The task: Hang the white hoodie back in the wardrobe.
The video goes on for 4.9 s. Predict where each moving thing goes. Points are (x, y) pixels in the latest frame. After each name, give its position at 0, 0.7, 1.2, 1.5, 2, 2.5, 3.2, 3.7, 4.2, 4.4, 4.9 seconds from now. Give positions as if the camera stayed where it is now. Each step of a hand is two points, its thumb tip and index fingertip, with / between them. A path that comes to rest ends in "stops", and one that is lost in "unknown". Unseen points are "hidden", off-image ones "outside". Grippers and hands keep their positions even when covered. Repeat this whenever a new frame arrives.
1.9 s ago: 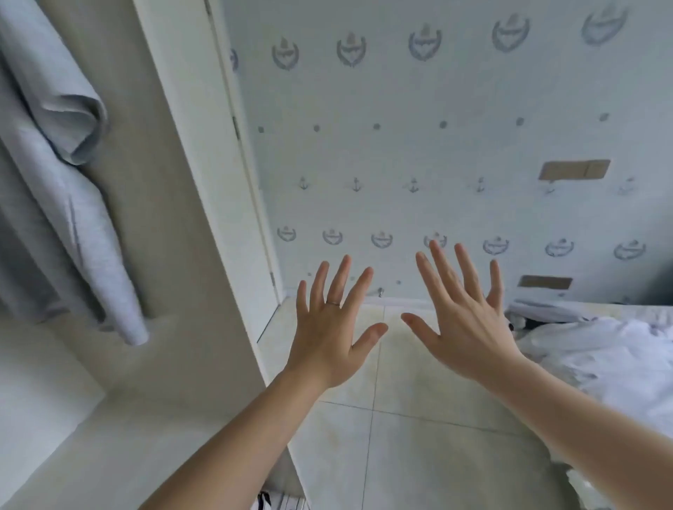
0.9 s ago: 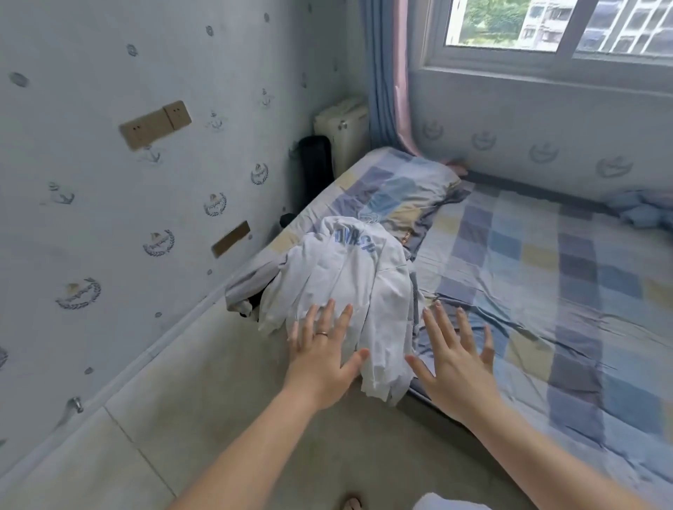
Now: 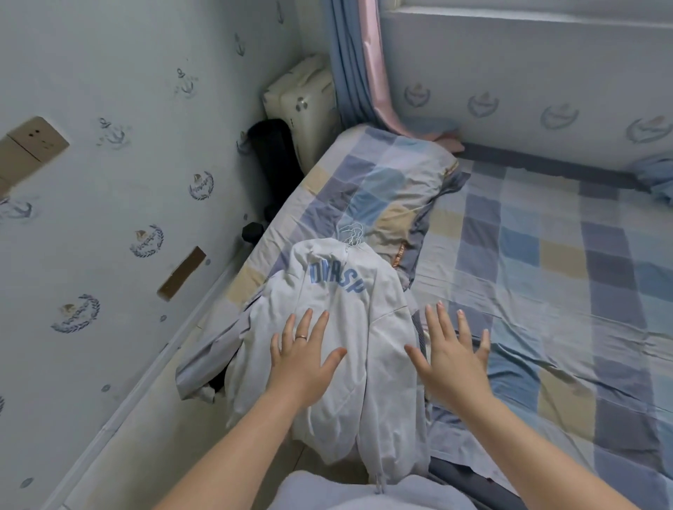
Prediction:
white hoodie with blue letters: (336, 331) (336, 331) (336, 331) (335, 312) (327, 303) (334, 336) (268, 509) outside outside hidden hidden
left hand: (340, 344)/(324, 308) (323, 279)/(321, 265) (327, 244)/(324, 235) (326, 244)/(320, 245) (315, 241)/(309, 241) (282, 271)/(265, 280) outside outside unknown
right hand: (407, 339)/(430, 302) (366, 288)/(384, 273) (356, 259)/(369, 249) (359, 258)/(370, 247) (368, 249)/(375, 250) (363, 262)/(376, 264) (279, 405)/(296, 405) outside unknown

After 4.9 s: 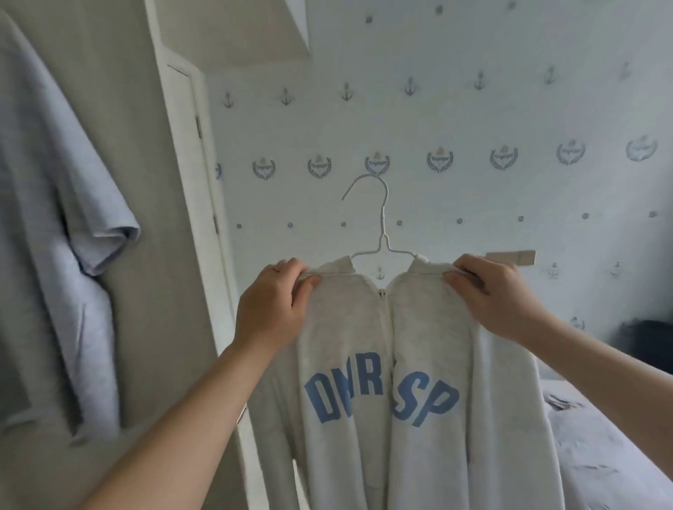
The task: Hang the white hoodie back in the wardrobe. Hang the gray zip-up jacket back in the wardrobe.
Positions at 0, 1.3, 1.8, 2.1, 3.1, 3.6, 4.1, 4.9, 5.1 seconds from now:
white hoodie with blue letters: (389, 415) outside outside outside outside outside outside hidden hidden
left hand: (312, 277)/(305, 284) outside outside outside outside outside (135, 259)/(99, 207) (455, 443)/(444, 400) (493, 429)/(485, 395)
right hand: (448, 275)/(457, 290) outside outside outside outside outside (194, 238)/(195, 184) (494, 462)/(507, 419) (532, 450)/(552, 417)

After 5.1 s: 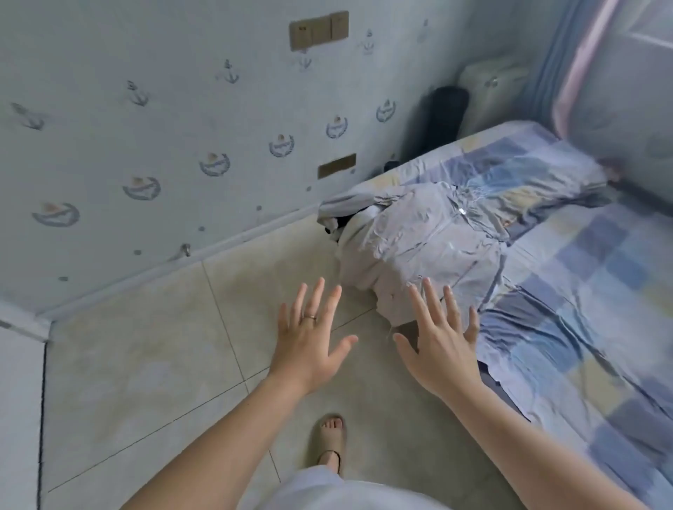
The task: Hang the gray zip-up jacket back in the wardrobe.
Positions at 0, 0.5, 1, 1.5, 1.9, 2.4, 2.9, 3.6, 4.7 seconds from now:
gray zip-up jacket: (421, 247) (421, 247) (421, 247) (421, 247) (421, 247) (428, 259) (436, 246) (442, 229) (306, 252)
left hand: (353, 334)/(336, 285) (404, 257)/(399, 222) (463, 204)/(461, 181) (476, 192)/(473, 180) (457, 200)/(456, 192) (455, 195)/(458, 188) (457, 178)/(456, 176) (434, 138)/(434, 140) (233, 177)/(233, 180)
right hand: (397, 331)/(414, 283) (440, 270)/(466, 244) (500, 218)/(526, 200) (509, 209)/(527, 195) (486, 218)/(499, 211) (481, 218)/(491, 214) (501, 204)/(502, 208) (508, 172)/(511, 179) (367, 164)/(370, 176)

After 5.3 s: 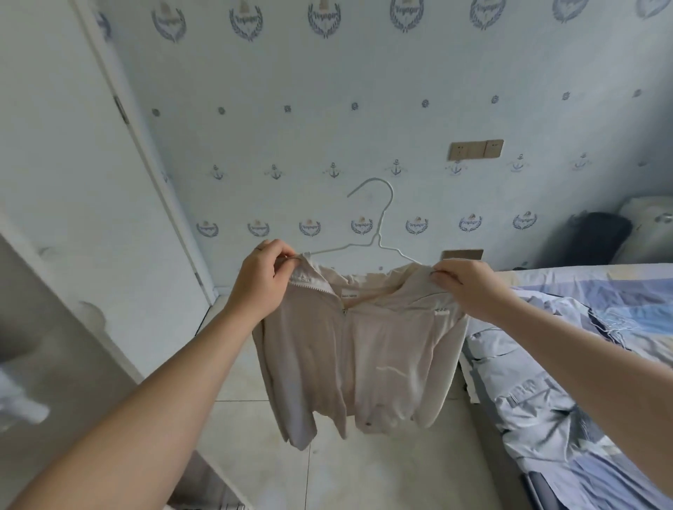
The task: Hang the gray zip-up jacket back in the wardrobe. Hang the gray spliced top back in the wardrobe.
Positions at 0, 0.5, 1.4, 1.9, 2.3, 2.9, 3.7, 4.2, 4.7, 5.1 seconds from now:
gray zip-up jacket: (357, 352) (263, 372) outside hidden outside outside outside outside stops
left hand: (292, 261)/(291, 262) (10, 170)/(19, 173) unknown
right hand: (437, 274)/(434, 282) (332, 181)/(329, 197) unknown

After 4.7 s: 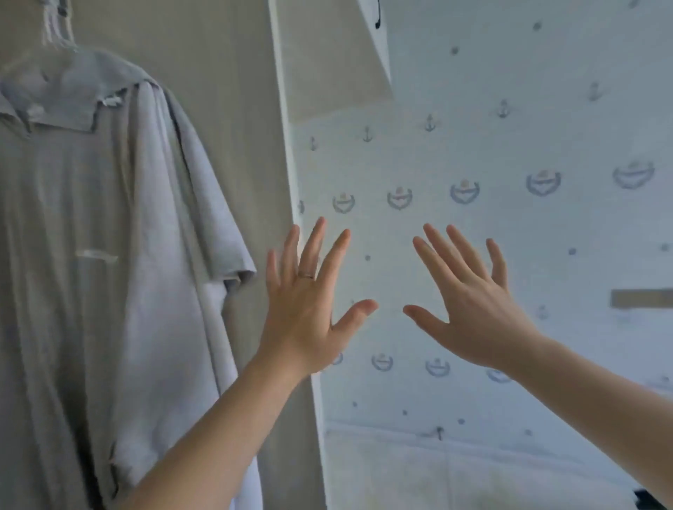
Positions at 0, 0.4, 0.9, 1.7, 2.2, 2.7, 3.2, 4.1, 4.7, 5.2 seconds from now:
left hand: (374, 295)/(348, 231) (640, 484)/(590, 403) outside outside outside outside outside outside outside outside
right hand: (407, 305)/(420, 237) outside outside outside outside outside outside outside outside outside

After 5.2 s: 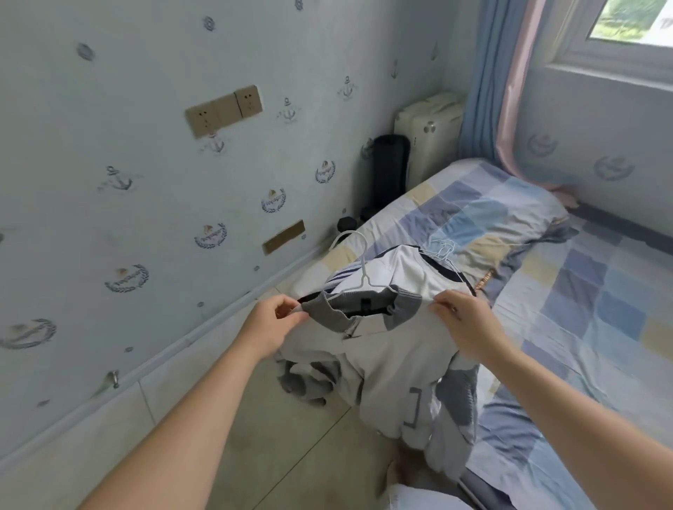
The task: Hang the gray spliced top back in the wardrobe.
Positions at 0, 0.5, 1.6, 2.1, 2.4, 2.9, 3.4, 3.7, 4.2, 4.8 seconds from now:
gray spliced top with dark ribbed collar: (373, 368) outside hidden hidden hidden hidden hidden hidden hidden hidden
left hand: (306, 315)/(302, 317) (181, 497)/(173, 500) unknown
right hand: (435, 308)/(431, 307) (365, 439)/(360, 441) unknown

